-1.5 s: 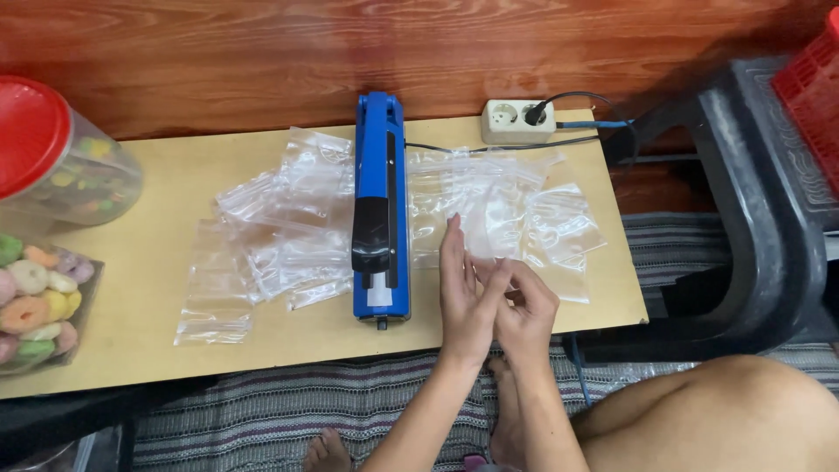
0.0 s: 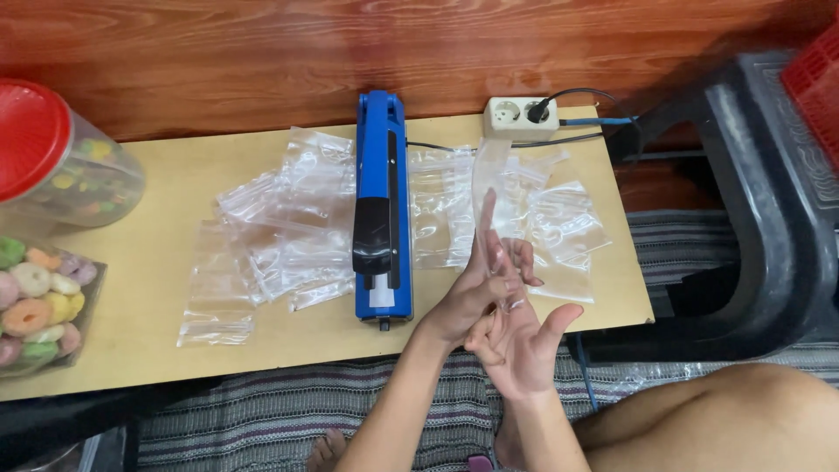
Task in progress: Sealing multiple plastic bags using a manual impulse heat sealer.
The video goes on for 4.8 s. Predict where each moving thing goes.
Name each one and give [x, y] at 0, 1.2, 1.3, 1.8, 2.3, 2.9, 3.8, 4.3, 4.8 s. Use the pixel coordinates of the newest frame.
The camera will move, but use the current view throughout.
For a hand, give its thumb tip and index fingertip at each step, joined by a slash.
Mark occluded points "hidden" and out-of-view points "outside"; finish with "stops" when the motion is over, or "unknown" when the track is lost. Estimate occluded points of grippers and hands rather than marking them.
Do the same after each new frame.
clear plastic zip bag: [496, 223] [522, 260] [526, 265] [491, 284] [436, 274] [428, 269] [427, 265] stops
left hand: [518, 277]/[491, 193] [477, 220]/[498, 190] [476, 222]/[499, 190] [456, 236]/[497, 258] [260, 212]/[283, 248] [314, 186]/[344, 197] [362, 201]/[343, 178] [378, 217]/[350, 185] [381, 237]/[352, 197]
right hand: [578, 315]/[496, 254] [564, 323]/[516, 301] [632, 349]/[554, 335] [512, 276]/[504, 269] [446, 266]/[432, 265] [442, 267]/[434, 267] stops

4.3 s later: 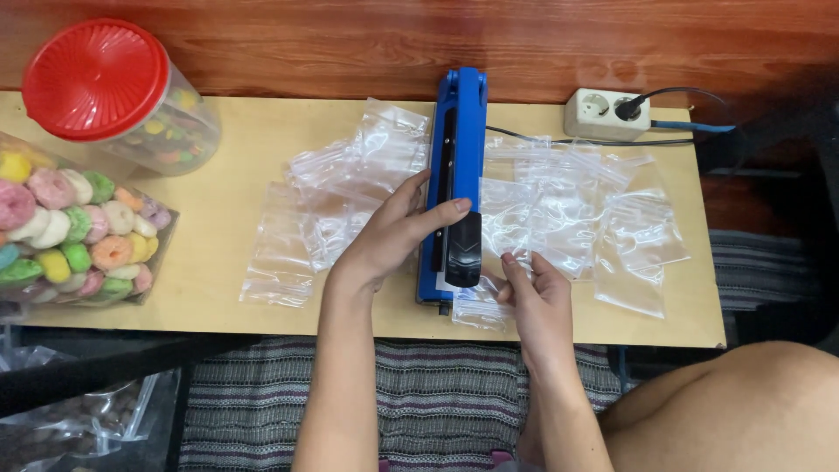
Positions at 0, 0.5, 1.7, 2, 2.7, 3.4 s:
clear plastic zip bag: [498, 253] [499, 254] [513, 250] [526, 246] [599, 222] [565, 224]
left hand: [485, 200]/[435, 164] [472, 221]/[433, 176] [472, 219]/[399, 149] [443, 182]/[405, 118] [578, 305]/[643, 238] [568, 266]/[556, 220]
right hand: [506, 261]/[500, 256] [506, 262]/[501, 256] [505, 264]/[515, 252] [518, 259]/[524, 245] [643, 258]/[584, 224] [640, 230]/[688, 224]

